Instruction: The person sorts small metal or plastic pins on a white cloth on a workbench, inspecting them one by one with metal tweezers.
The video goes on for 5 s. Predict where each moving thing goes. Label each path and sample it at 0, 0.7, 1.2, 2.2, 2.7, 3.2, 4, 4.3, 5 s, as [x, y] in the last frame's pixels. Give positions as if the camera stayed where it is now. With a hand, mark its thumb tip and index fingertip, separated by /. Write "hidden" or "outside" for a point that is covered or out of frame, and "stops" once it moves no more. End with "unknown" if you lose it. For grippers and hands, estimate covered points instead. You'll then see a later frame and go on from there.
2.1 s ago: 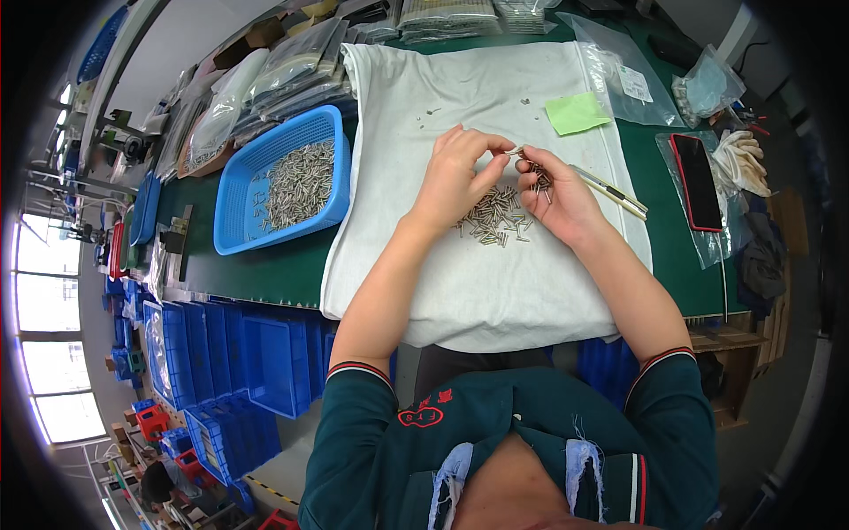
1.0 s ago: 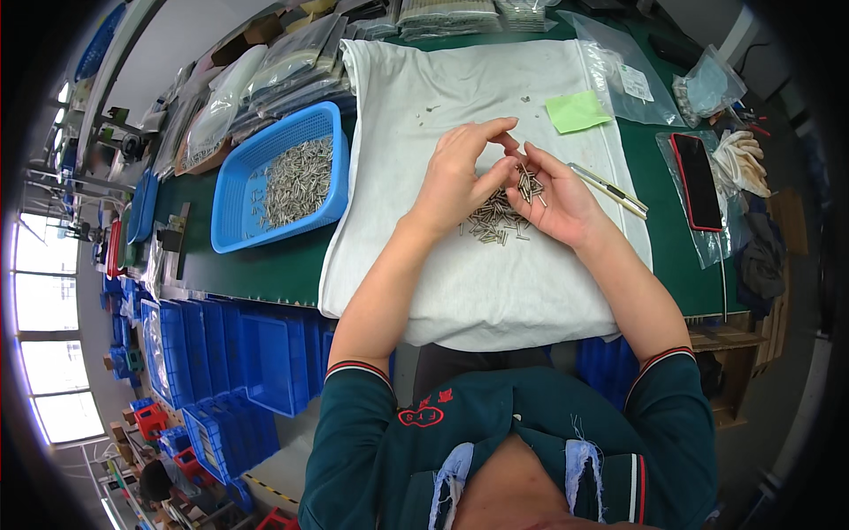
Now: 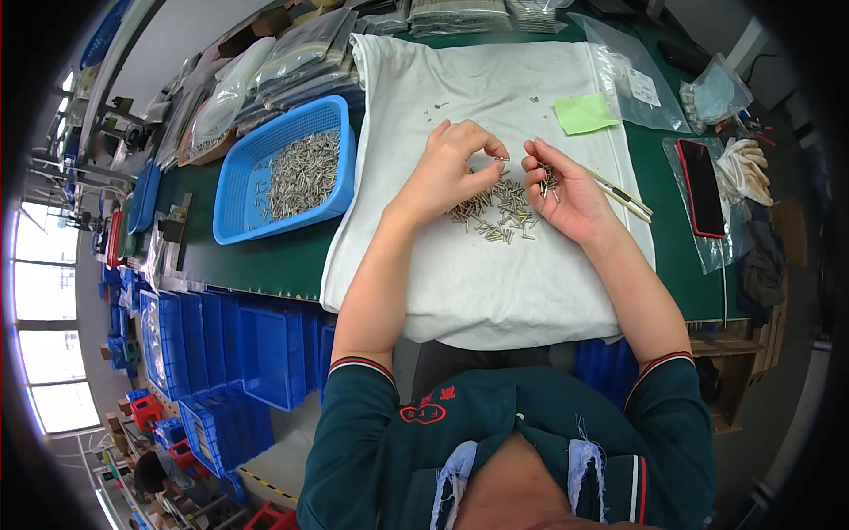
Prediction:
small metal pin: [503, 164] [514, 151] [523, 157] hidden hidden hidden hidden hidden hidden
left hand: [496, 171]/[496, 159] [510, 161]/[506, 150] [518, 169]/[514, 156] [505, 212]/[504, 200] [505, 167]/[500, 158] [511, 154]/[509, 149] [510, 154]/[514, 139] [499, 146]/[504, 123] [488, 205]/[489, 194]
right hand: [541, 143]/[526, 148] [529, 151]/[514, 157] [530, 150]/[521, 164] [557, 137]/[542, 141] [527, 153]/[514, 163] [536, 146]/[519, 154] [536, 149]/[514, 156] [536, 150]/[513, 156] [556, 137]/[538, 139]

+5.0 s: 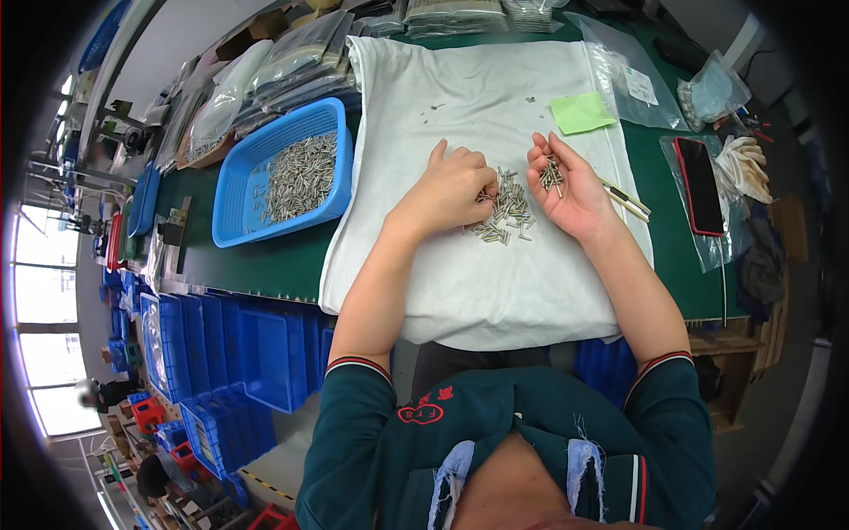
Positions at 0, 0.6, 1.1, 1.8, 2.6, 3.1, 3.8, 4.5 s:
handful of small metal pins: [550, 174] [532, 193] stops
small metal pin: [490, 197] [506, 153] [508, 156] stops
left hand: [485, 206]/[486, 195] [500, 159]/[500, 153] [504, 164]/[505, 156] stops
right hand: [551, 137]/[533, 139] [520, 159]/[502, 161] [519, 159]/[504, 163] [525, 154]/[508, 161] [523, 158]/[509, 165] [515, 165]/[502, 166] [523, 157]/[509, 159] [519, 164]/[506, 162]

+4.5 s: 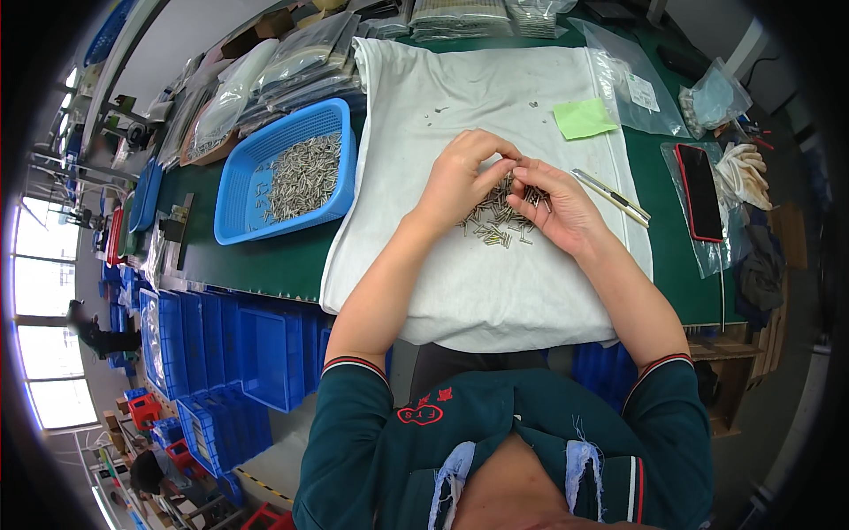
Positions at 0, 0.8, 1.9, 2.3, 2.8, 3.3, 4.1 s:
handful of small metal pins: [535, 196] [547, 174] [534, 198] stops
left hand: [506, 165]/[511, 158] [506, 192]/[504, 160] [495, 169]/[495, 156] [508, 167]/[506, 158] [507, 167]/[507, 157] [494, 157]/[501, 138] [502, 157]/[506, 126]
right hand: [522, 168]/[510, 166] [558, 141]/[539, 143] [520, 165]/[505, 163] [521, 162]/[511, 166] [522, 163]/[510, 167] [524, 161]/[506, 155] [531, 166]/[516, 161]

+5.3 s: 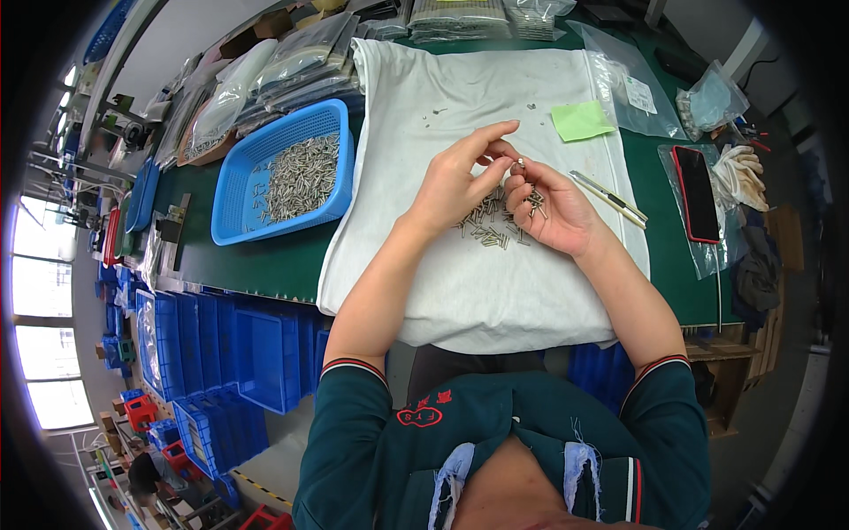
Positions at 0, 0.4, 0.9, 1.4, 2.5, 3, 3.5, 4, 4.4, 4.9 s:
handful of small metal pins: [535, 203] [541, 183] [543, 185] [533, 194] stops
small metal pin: hidden hidden [486, 201] [496, 171] [507, 170] [511, 170] hidden hidden hidden hidden
small metal pin: hidden hidden hidden hidden hidden hidden hidden hidden [493, 185] [509, 165]
left hand: [506, 165]/[511, 121] [489, 176]/[480, 160] [478, 209]/[482, 201] [489, 172]/[489, 163] [496, 171]/[501, 161] [497, 166]/[500, 158] [508, 186]/[510, 174] [492, 173]/[495, 163] [492, 191]/[494, 181] [497, 173]/[494, 162]
right hand: [526, 160]/[517, 169] [544, 149]/[529, 154] [545, 148]/[531, 152] [526, 160]/[512, 167] [527, 160]/[508, 169] [528, 156]/[509, 165] [533, 153]/[508, 165] [532, 156]/[502, 161] [533, 157]/[503, 163] [534, 158]/[508, 157]

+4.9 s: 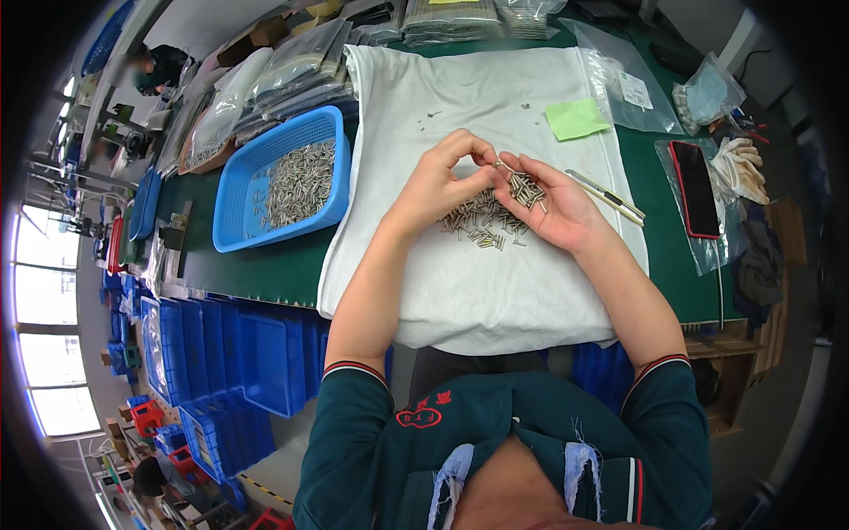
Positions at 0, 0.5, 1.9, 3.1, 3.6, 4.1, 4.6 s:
left hand: [491, 174]/[489, 163] [492, 174]/[492, 166] [504, 171]/[511, 157] [491, 176]/[487, 168] [490, 168]/[489, 157] [496, 160]/[499, 152] [504, 168]/[504, 157]
right hand: [528, 158]/[503, 158] [517, 164]/[498, 168] [524, 161]/[508, 164] [538, 147]/[524, 154] [518, 159]/[504, 171] stops

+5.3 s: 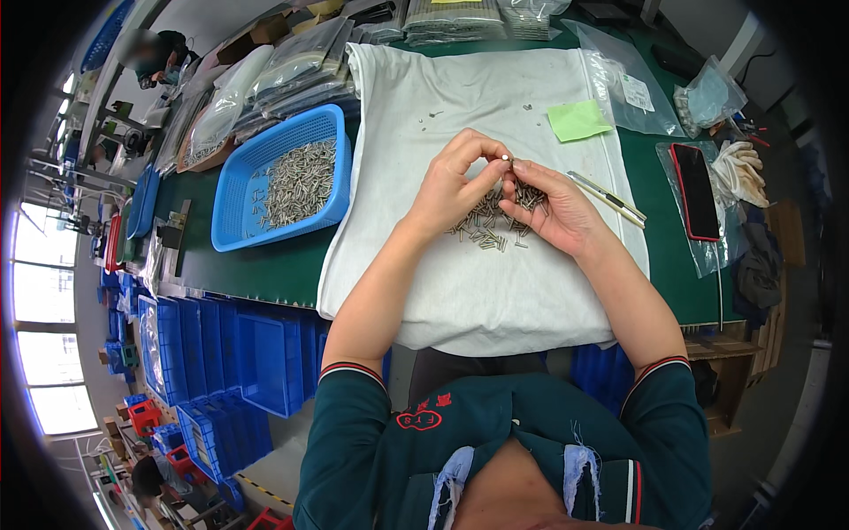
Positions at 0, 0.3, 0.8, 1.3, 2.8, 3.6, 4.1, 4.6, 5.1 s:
handful of small metal pins: [528, 196] [528, 196] [528, 197] [528, 197] [532, 190] [527, 197] [547, 176] [541, 183] [525, 202]
small metal pin: hidden hidden hidden hidden hidden hidden hidden [490, 202] [500, 167]
left hand: [503, 165]/[502, 157] [505, 167]/[501, 158] [502, 169]/[499, 161] [503, 169]/[499, 161] [501, 168]/[508, 132] [503, 172]/[514, 132] [479, 209]/[469, 184] [484, 206]/[484, 198] [490, 169]/[491, 161]
right hand: [522, 163]/[507, 167] [521, 163]/[505, 168] [521, 164]/[507, 169] [521, 165]/[505, 168] [535, 155]/[519, 160] [522, 164]/[503, 170] [557, 137]/[539, 144] [545, 147]/[530, 151] [515, 169]/[499, 176]

